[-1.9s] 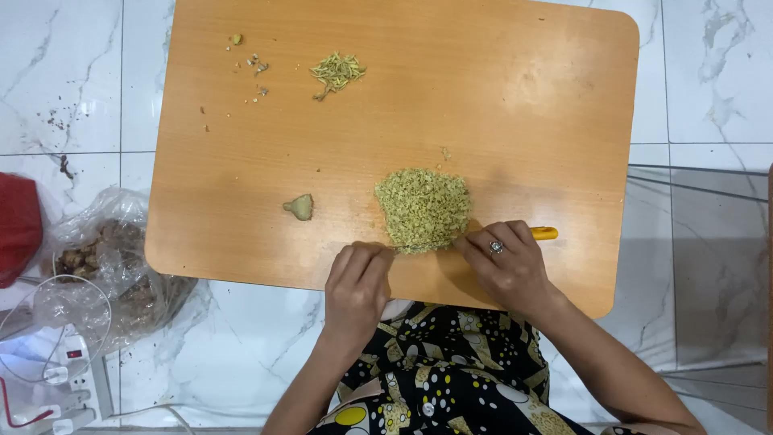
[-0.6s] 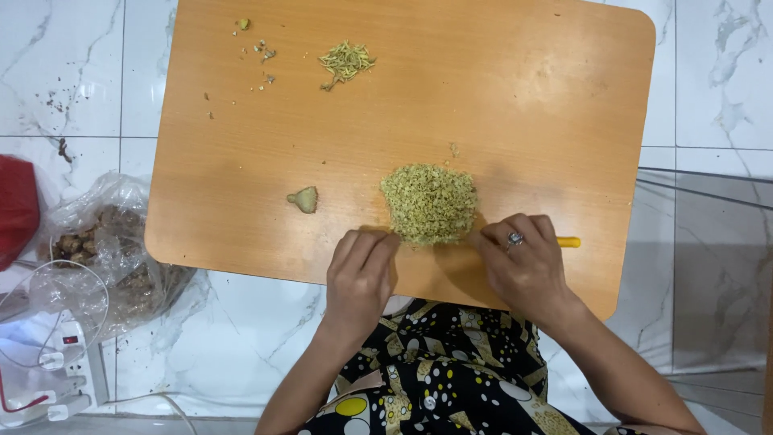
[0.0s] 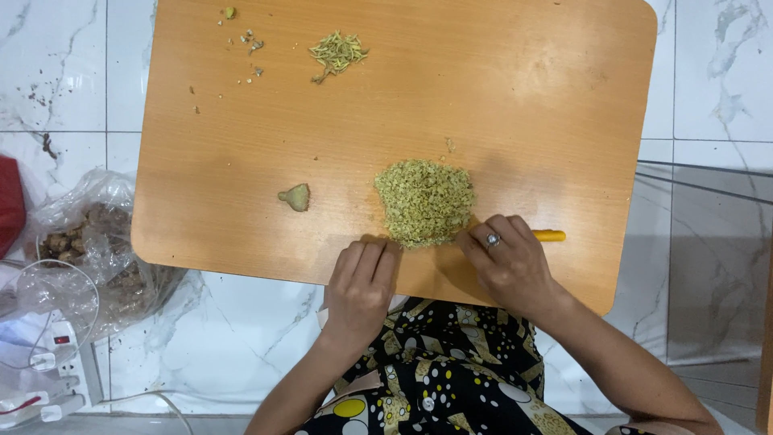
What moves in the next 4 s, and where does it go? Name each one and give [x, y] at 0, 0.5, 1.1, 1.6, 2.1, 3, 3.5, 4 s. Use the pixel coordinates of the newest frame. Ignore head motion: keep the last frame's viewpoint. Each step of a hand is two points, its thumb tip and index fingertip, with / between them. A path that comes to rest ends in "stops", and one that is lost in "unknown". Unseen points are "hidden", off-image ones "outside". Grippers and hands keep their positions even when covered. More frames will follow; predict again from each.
knife with yellow handle: [476, 240] [500, 210] [494, 209] [478, 210] [471, 205] [476, 220] [480, 231] [479, 230]
left hand: [391, 242]/[398, 242] [397, 219]/[416, 217] [386, 220]/[407, 216] [378, 219]/[394, 218] [380, 207]/[390, 208] [383, 225]/[392, 225] [385, 230]/[396, 231] [381, 233]/[390, 234]
right hand: [472, 234]/[462, 238] [501, 199]/[489, 214] [497, 197]/[484, 215] [477, 204]/[469, 213] [462, 193]/[457, 203] [480, 213]/[466, 220] [470, 226]/[462, 232] [481, 229]/[468, 235]

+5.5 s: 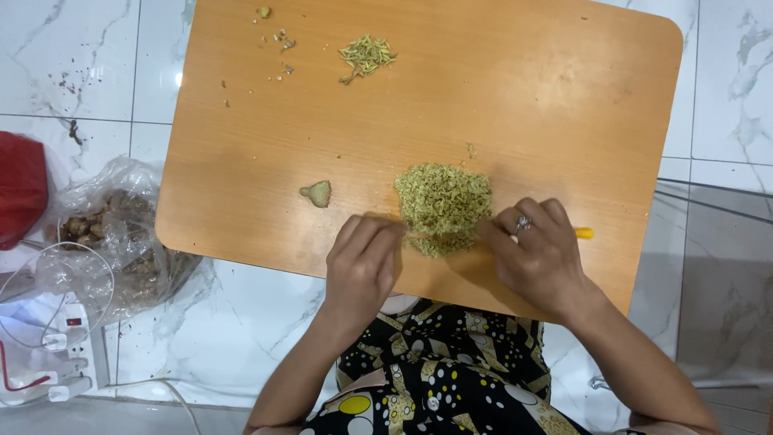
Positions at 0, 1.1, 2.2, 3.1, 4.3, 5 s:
knife with yellow handle: [493, 231] [493, 251] [491, 252] [495, 234] [501, 208] [502, 197]
left hand: [392, 228]/[406, 229] [404, 242]/[410, 245] [403, 244]/[412, 247] [400, 228]/[412, 229] [400, 211]/[413, 214] [396, 198]/[417, 193]
right hand: [495, 222]/[485, 232] [498, 244]/[482, 253] [490, 247]/[481, 258] [500, 224]/[487, 232] [493, 195]/[483, 202] [496, 184]/[485, 191]

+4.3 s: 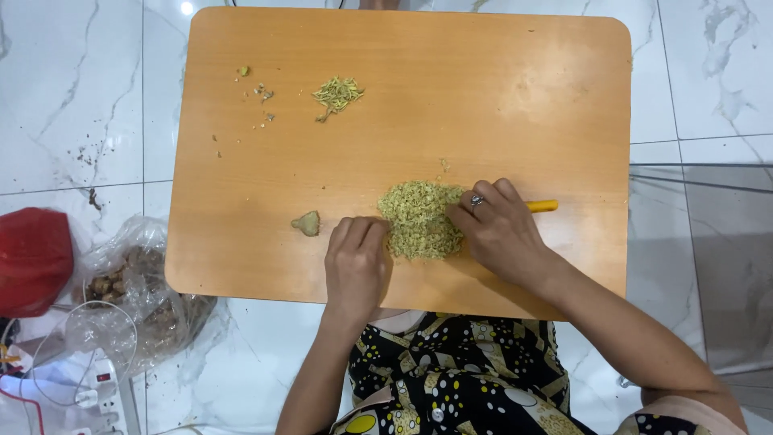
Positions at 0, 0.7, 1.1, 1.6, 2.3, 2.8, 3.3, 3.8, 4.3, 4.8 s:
knife with yellow handle: [469, 216] [469, 206] [465, 206] [462, 205] [466, 203] [461, 208] [429, 183] [421, 168] [422, 176] [420, 167]
left hand: [377, 230]/[389, 231] [373, 219]/[391, 212] [371, 217]/[383, 212] [367, 200]/[387, 197] [374, 200]/[385, 198] [376, 221]/[390, 223] [366, 241]/[376, 236] [358, 232]/[368, 223] [361, 231]/[371, 222] [362, 228]/[374, 217]
right hand: [458, 205]/[452, 213] [463, 195]/[455, 203] [468, 201]/[454, 206] [457, 196]/[448, 199] [463, 193]/[453, 199] [456, 201]/[450, 210] [414, 181]/[422, 190] [405, 171]/[416, 176] [410, 179]/[418, 182] [404, 169]/[412, 173]

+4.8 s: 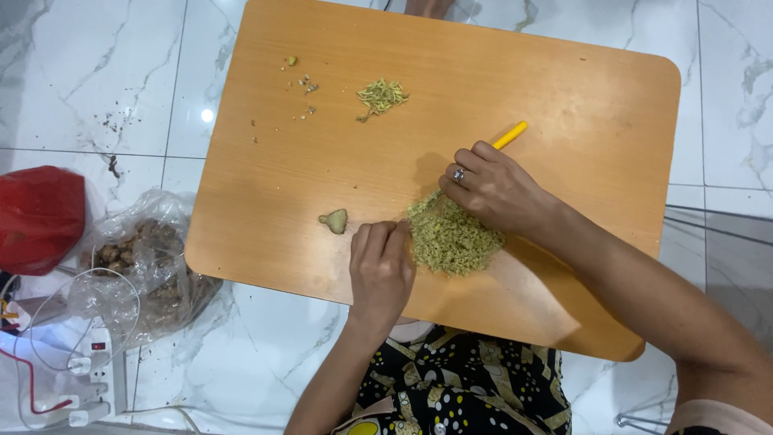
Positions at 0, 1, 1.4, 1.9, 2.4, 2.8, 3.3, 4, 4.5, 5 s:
knife with yellow handle: [461, 178] [500, 198] [504, 211] [523, 214] [536, 199] [521, 229] [520, 238] [517, 240] [506, 241] [489, 228]
left hand: [397, 232]/[410, 222] [403, 212]/[422, 207] [417, 199]/[431, 200] [432, 197]/[444, 202] [457, 162]/[464, 168] [453, 184]/[456, 193] [461, 192]/[467, 203] [464, 198]/[466, 201] [428, 203]/[433, 214] [399, 239]/[412, 238]
right hand: [444, 178]/[451, 183] [488, 186]/[488, 193] [500, 203]/[492, 204] [522, 202]/[513, 214] [527, 188]/[530, 197] [513, 212]/[512, 223] [513, 246]/[510, 253] [516, 243]/[516, 249] [499, 234]/[497, 245] [496, 220]/[477, 231]

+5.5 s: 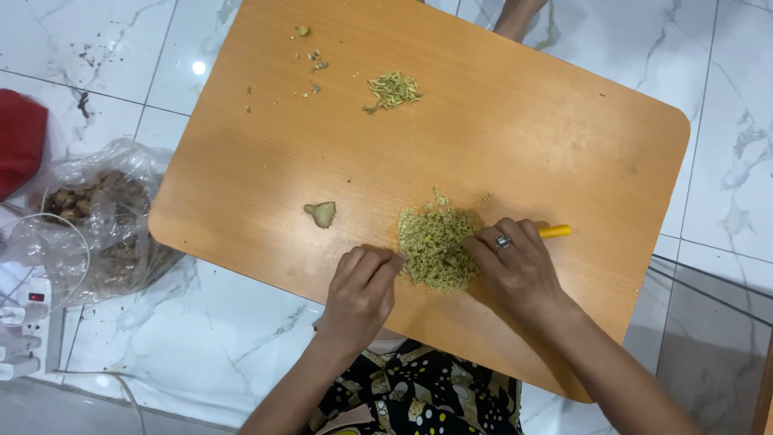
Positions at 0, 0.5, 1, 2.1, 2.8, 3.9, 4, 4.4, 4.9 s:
knife with yellow handle: [481, 245] [478, 224] [478, 224] [511, 252] [503, 248] [490, 259] [490, 258] [480, 307] [501, 290]
left hand: [391, 258]/[405, 262] [391, 242]/[404, 242] [391, 245]/[404, 244] [420, 282]/[425, 269] [418, 278]/[425, 267] [403, 281]/[414, 266] [403, 278]/[414, 267] [387, 288]/[401, 274] [410, 256]/[426, 263]
right hand: [481, 237]/[461, 248] [481, 212]/[462, 224] [479, 209]/[467, 226] [502, 250]/[497, 246] [499, 249]/[489, 244] [485, 263]/[476, 249] [486, 260]/[478, 249] [479, 304]/[467, 295] [504, 282]/[488, 288]

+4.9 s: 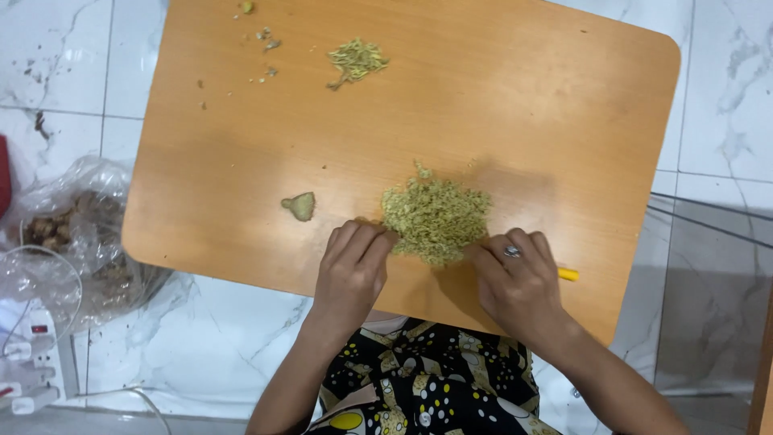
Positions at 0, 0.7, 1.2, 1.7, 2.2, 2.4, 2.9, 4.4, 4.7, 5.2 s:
knife with yellow handle: [481, 254] [504, 242] [490, 208] [467, 182] [440, 166] [438, 163] [427, 163] [460, 178] [458, 184] [467, 189]
left hand: [383, 231]/[400, 236] [415, 273]/[423, 266] [424, 273]/[429, 258] [406, 253]/[408, 244] [394, 248]/[394, 237] [391, 243]/[391, 238] [384, 253]/[384, 237] [400, 255]/[402, 240] [398, 254]/[403, 242] [406, 259]/[408, 251]
right hand: [483, 246]/[468, 253] [494, 253]/[483, 238] [486, 221]/[477, 210] [464, 202]/[453, 191] [438, 181]/[431, 175] [435, 178]/[430, 177] [428, 177]/[415, 175] [459, 190]/[443, 183] [456, 197]/[441, 187] [464, 204]/[451, 191]

